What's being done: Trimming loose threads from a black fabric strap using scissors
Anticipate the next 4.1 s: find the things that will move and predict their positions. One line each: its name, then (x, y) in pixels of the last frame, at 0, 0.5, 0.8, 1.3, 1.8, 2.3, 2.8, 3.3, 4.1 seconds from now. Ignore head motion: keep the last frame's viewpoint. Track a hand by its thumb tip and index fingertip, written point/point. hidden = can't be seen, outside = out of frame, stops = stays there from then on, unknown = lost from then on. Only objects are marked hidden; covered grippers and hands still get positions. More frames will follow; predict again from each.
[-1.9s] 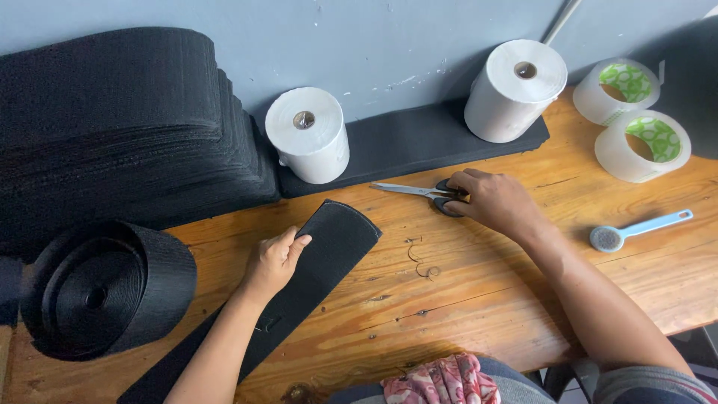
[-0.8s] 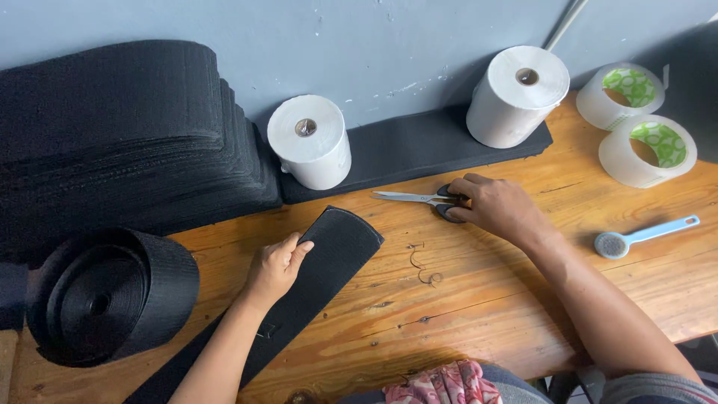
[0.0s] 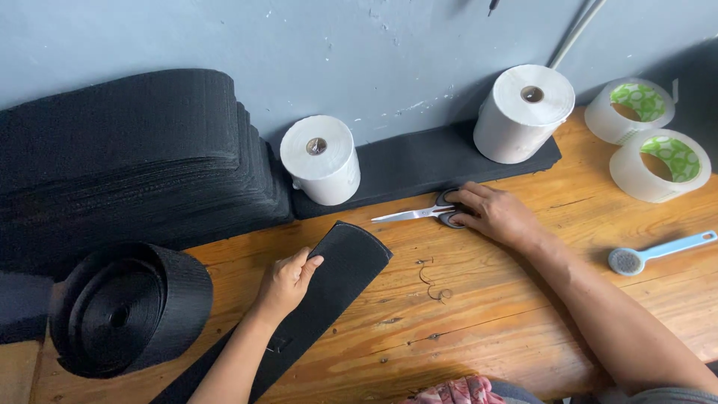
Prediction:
black-handled scissors: (432, 212) (431, 212) (432, 214) (435, 218) (433, 213) (437, 214) (458, 211) stops
left hand: (318, 258)/(309, 267) (317, 259)/(312, 266) (317, 258)/(312, 265) (317, 258)/(312, 264) (317, 257)/(312, 262) (319, 254)/(311, 264) (332, 248)/(325, 256) stops
right hand: (450, 219)/(447, 200) (448, 218)/(449, 206) (454, 219)/(453, 210) (453, 219)/(452, 207) (450, 215)/(452, 206) (458, 216)/(460, 206) (447, 217)/(448, 203) (396, 246)/(394, 252) (402, 247)/(405, 255)

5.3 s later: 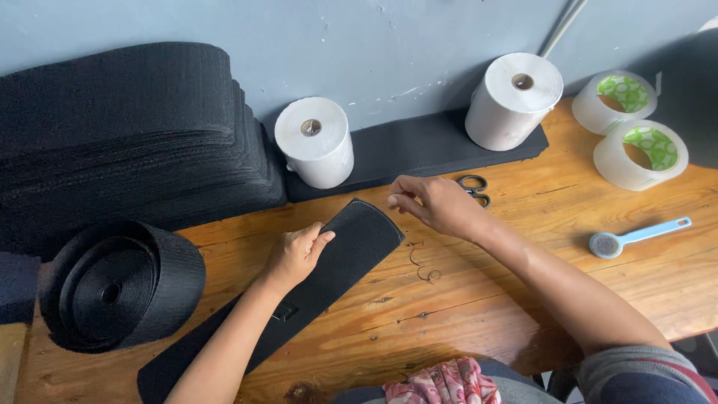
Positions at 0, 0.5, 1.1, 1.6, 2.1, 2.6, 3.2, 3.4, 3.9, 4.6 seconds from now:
black-handled scissors: (464, 189) (464, 189) (464, 189) (464, 189) (445, 190) (443, 191) stops
right hand: (391, 199)/(396, 207) (363, 198)/(370, 199) (397, 241)/(412, 241) (453, 199)/(454, 185) (468, 195)/(471, 183) (466, 198)/(467, 182) (386, 228)/(394, 234) (386, 227)/(394, 234) (388, 231)/(393, 233) (380, 215)/(383, 213)

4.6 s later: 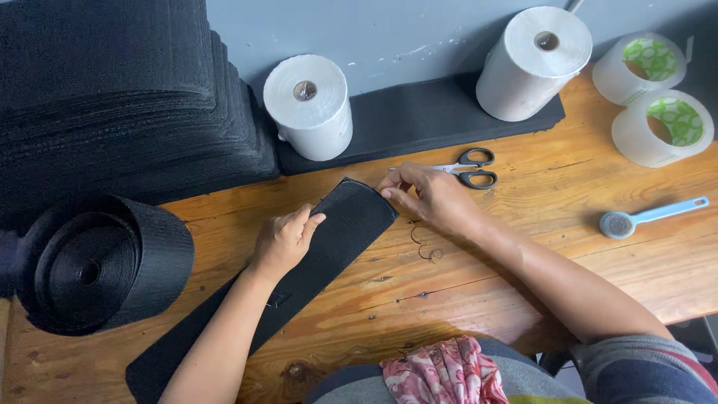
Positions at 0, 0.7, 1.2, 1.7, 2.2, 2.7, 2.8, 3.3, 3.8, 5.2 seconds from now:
right hand: (382, 192)/(385, 190) (383, 184)/(392, 186) (386, 190)/(392, 189) (406, 190)/(414, 187) (383, 183)/(394, 184) (387, 189)/(395, 186) (386, 188)/(392, 187) (403, 180)/(408, 175) (444, 177)/(452, 176) (341, 178)/(345, 177)

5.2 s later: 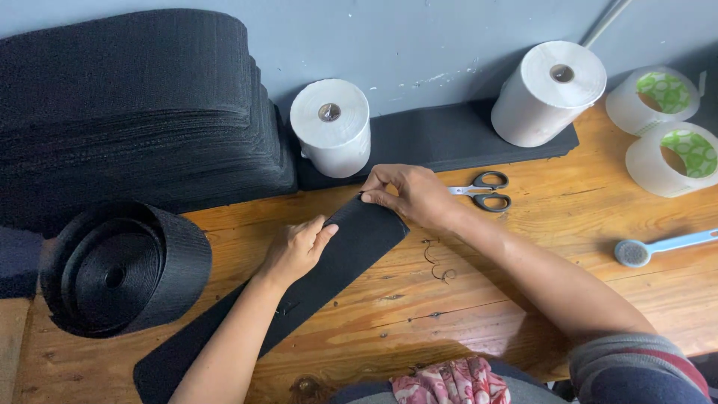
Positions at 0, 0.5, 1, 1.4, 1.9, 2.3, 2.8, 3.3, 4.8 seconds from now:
right hand: (361, 196)/(364, 195) (383, 209)/(389, 212) (470, 185)/(473, 179) (486, 205)/(492, 186) (479, 206)/(483, 188) (496, 209)/(499, 181) (496, 209)/(499, 181) (491, 212)/(492, 185) (489, 206)/(490, 180)

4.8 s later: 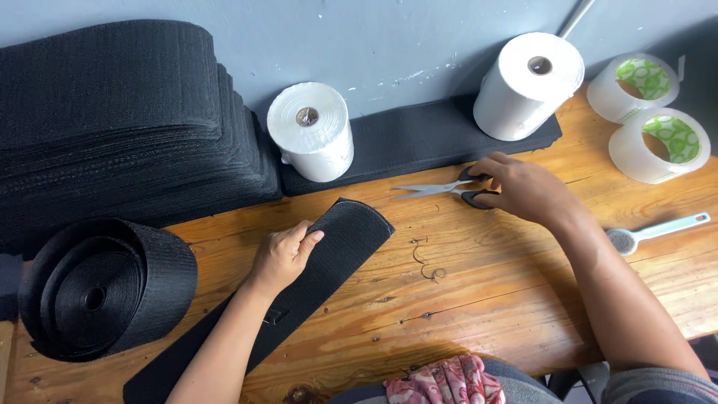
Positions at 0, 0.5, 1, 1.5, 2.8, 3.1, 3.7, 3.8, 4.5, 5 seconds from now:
black-handled scissors: (450, 187) (464, 184) (467, 185) (458, 186) (427, 199) (427, 199) (427, 199) (427, 199) (427, 199) (421, 203)
right hand: (474, 202)/(474, 176) (486, 199)/(486, 173) (490, 198)/(490, 180) (478, 202)/(482, 176) (384, 234)/(378, 216) (381, 221)/(373, 217) (388, 217)/(388, 219) (405, 208)/(404, 205) (441, 213)/(433, 207) (449, 197)/(453, 187)

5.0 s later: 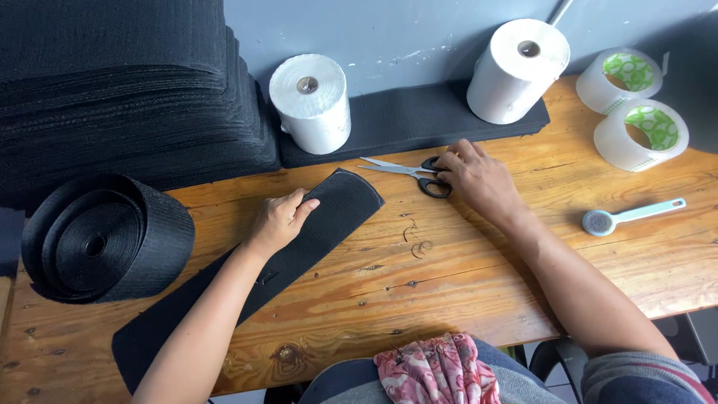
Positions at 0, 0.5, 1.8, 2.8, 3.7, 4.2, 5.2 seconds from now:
left hand: (313, 203)/(307, 203) (318, 202)/(311, 200) (320, 205)/(311, 203) (320, 204)/(313, 208) (321, 206)/(315, 208) (328, 201)/(320, 201) (308, 193)/(303, 194)
right hand: (441, 177)/(446, 167) (431, 178)/(434, 161) (395, 199)/(395, 188) (409, 176)/(412, 170) (386, 214)/(387, 210) (399, 200)/(408, 201) (431, 169)/(429, 156)

